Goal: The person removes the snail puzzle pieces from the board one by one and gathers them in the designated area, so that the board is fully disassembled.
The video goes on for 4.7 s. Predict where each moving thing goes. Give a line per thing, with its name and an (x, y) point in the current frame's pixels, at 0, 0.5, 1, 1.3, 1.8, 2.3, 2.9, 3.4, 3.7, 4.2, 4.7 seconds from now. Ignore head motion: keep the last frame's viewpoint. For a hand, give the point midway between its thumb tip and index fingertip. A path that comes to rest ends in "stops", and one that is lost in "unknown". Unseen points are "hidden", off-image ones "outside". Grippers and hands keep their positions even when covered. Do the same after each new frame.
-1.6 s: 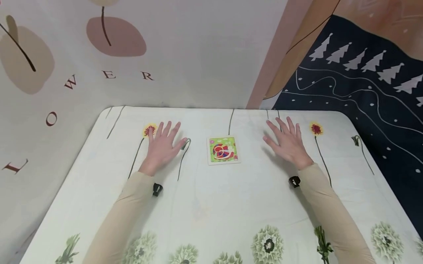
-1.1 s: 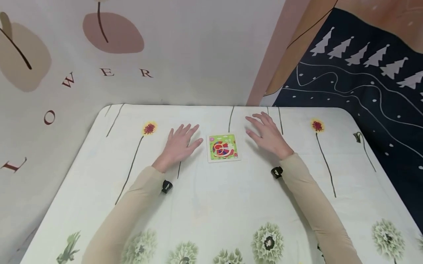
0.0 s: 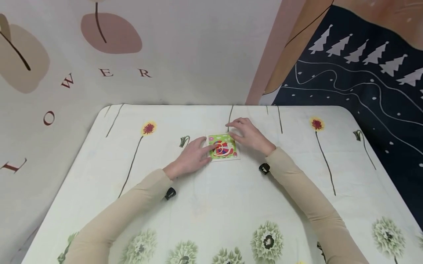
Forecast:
green corner puzzle piece with pink flower: (213, 139) (213, 139) (214, 138) (214, 138) (214, 138) (214, 138) (215, 137) (216, 136) (218, 135) (227, 135) (234, 135)
right hand: (223, 130) (217, 136) (208, 137) (209, 137) (209, 137) (210, 136) (209, 133) (210, 133) (212, 131) (222, 130) (229, 131)

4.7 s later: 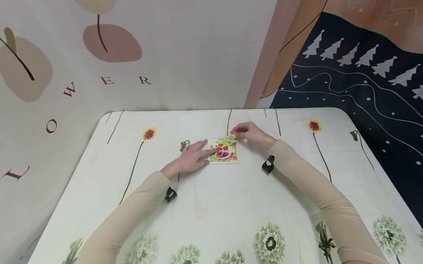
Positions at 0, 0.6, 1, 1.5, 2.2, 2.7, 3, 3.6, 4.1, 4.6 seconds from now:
green corner puzzle piece with pink flower: (233, 138) (243, 137) (250, 137) (258, 136) stops
right hand: (228, 134) (238, 132) (246, 132) (252, 131) (255, 129) (252, 128) (247, 128) (233, 132) (223, 134) (218, 136)

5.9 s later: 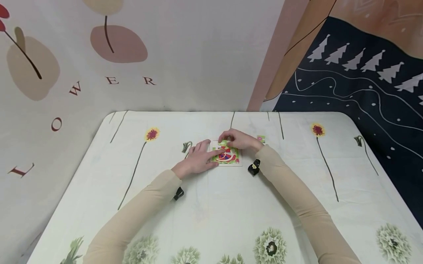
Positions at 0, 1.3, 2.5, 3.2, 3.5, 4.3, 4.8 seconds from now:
green edge puzzle piece with red tab: (225, 144) (225, 143) (242, 135) (261, 136) (267, 137) (272, 138) (272, 139)
right hand: (218, 144) (220, 141) (240, 132) (260, 134) (265, 134) (271, 136) (270, 137)

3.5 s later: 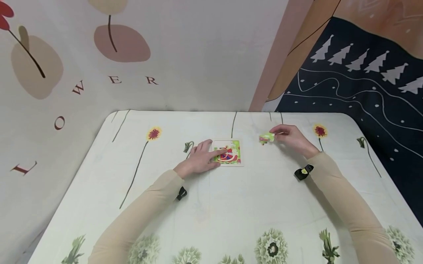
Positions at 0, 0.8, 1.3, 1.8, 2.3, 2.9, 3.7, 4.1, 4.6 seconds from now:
right hand: (267, 134) (273, 137) (272, 137) (271, 137) (263, 136) (247, 138) (233, 141) stops

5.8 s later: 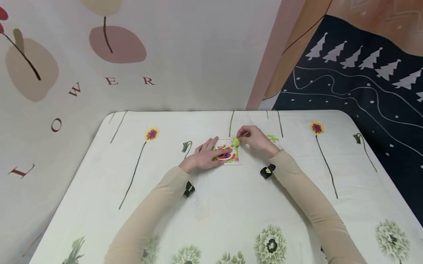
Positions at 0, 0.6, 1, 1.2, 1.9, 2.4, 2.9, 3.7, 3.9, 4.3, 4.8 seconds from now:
lime green corner puzzle piece: (235, 142) (243, 145) (249, 146) (254, 147) (270, 146) (277, 144) (283, 142) stops
right hand: (233, 138) (240, 140) (246, 142) (250, 143) (268, 142) (275, 139) (282, 138) (281, 137) (280, 135) (266, 138) (250, 141)

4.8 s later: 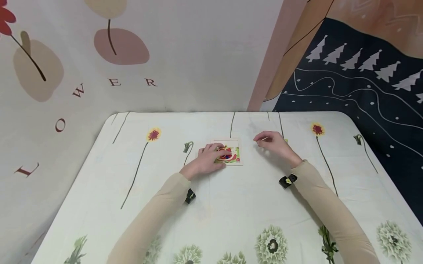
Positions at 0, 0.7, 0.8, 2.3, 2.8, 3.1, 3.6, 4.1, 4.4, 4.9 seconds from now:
green, white and red edge puzzle piece: (235, 152) (235, 152) (235, 152) (235, 151) (243, 151) (248, 152) (261, 155) (273, 155) (277, 155) (283, 151)
right hand: (251, 141) (234, 147) (233, 148) (233, 147) (241, 146) (246, 148) (259, 151) (272, 152) (277, 152) (283, 149)

